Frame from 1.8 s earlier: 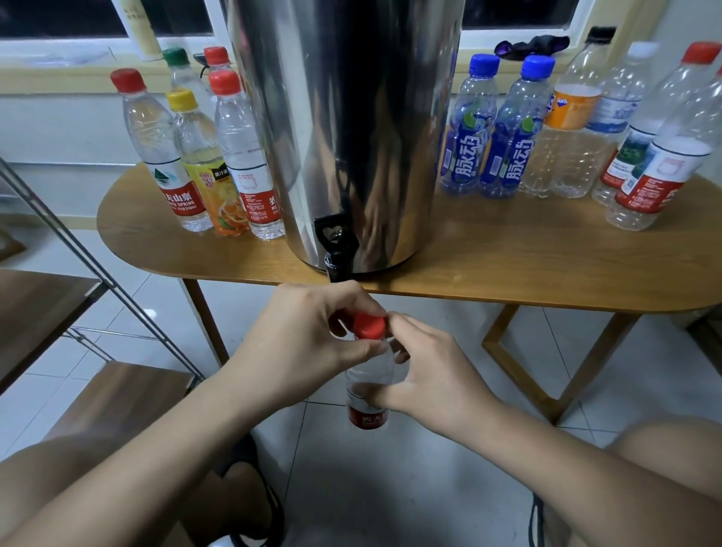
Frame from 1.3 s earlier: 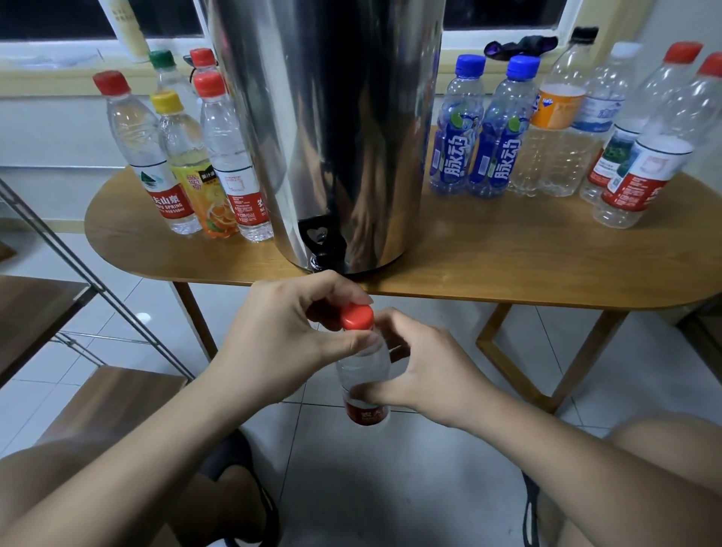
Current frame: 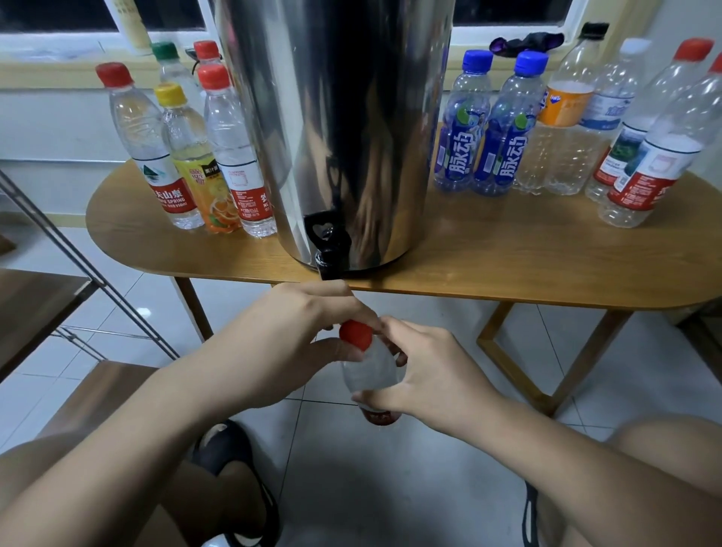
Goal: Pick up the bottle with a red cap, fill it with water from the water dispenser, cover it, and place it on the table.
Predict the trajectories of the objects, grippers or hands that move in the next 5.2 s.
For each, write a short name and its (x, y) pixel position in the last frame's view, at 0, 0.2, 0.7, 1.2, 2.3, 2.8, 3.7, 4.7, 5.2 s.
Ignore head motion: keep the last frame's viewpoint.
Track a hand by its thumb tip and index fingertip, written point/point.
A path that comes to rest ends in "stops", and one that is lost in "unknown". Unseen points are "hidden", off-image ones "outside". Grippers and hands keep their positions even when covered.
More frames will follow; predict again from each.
red-capped water bottle: (371, 376) (373, 374) (374, 369) (404, 329) (274, 252) (231, 191) (220, 166) stops
clear bottle with red landscape label: (661, 156) (661, 156) (661, 156) (661, 156) (661, 156) (661, 156) (661, 156) (661, 156) (676, 141)
red bottle cap: (716, 64) (716, 64) (716, 64) (716, 64) (716, 64) (716, 64) (716, 64) (716, 64) outside
left hand: (362, 350)/(380, 328) (369, 355)/(378, 322) (369, 340)/(376, 318) (366, 384)/(363, 320) (287, 322)/(291, 251) (257, 232)/(224, 196) (262, 250)/(237, 242) (401, 328)/(392, 323) (433, 317)/(422, 314)
right hand: (351, 395)/(362, 340) (354, 396)/(362, 340) (356, 390)/(362, 335) (390, 342)/(406, 289) (374, 363)/(383, 298) (379, 354)/(383, 302) (422, 311)/(426, 278) (610, 212)/(646, 212) (602, 190)/(664, 179)

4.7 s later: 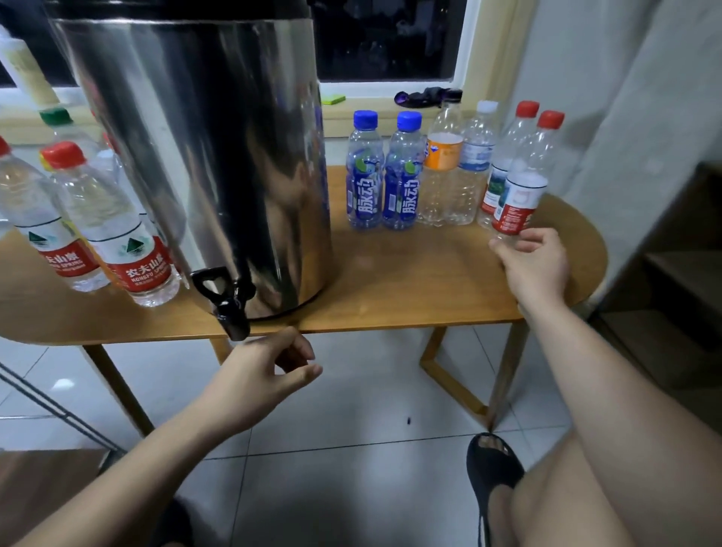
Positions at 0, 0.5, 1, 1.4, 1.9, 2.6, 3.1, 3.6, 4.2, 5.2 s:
clear bottle with red landscape label: (526, 180) (527, 179) (514, 187) (429, 223) (329, 350) (330, 419) (337, 426) (341, 436) (333, 428) (284, 403)
red bottle cap: (551, 118) (550, 119) (544, 122) (436, 139) (288, 281) (301, 364) (296, 375) (285, 380) (277, 388) (177, 322)
left hand: (318, 366)/(308, 363) (347, 352)/(336, 350) (348, 353)/(340, 346) (336, 356)/(329, 338) (306, 319)/(289, 272) (330, 381)/(330, 349) (302, 377)/(331, 350) (315, 381)/(298, 375) (296, 410)/(302, 378) (207, 331)/(189, 309)
right hand: (490, 239)/(518, 236) (484, 220)/(529, 207) (476, 229)/(509, 214) (406, 288)/(429, 252) (335, 425)/(346, 364) (331, 437)/(328, 368) (331, 439)/(330, 371) (328, 450)/(324, 385) (327, 451)/(318, 384) (281, 419)/(285, 364)

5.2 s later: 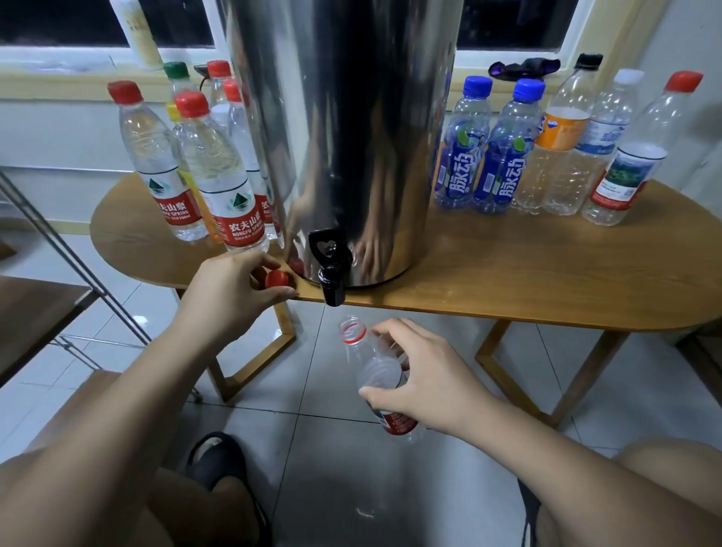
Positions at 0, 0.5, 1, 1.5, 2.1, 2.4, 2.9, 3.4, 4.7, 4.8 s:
clear bottle with red landscape label: (379, 376) (372, 371) (359, 370) (349, 370) stops
black dispenser tap lever: (327, 246) (327, 246) (327, 245) (328, 253) (331, 256) stops
left hand: (296, 293)/(280, 269) (295, 273)/(279, 255) (324, 257)/(323, 239) (320, 262)/(318, 252) (323, 265)/(315, 260) (326, 272)/(319, 259) (327, 277)/(319, 258) (327, 277)/(320, 263) (331, 278)/(325, 257) (331, 278)/(325, 257)
right hand: (362, 389)/(370, 337) (356, 383)/(368, 329) (347, 382)/(358, 330) (335, 379)/(349, 332) (334, 381)/(348, 332) (334, 380)/(347, 331) (335, 378)/(349, 331) (335, 379)/(353, 337) (333, 377)/(348, 335) (332, 378)/(347, 336)

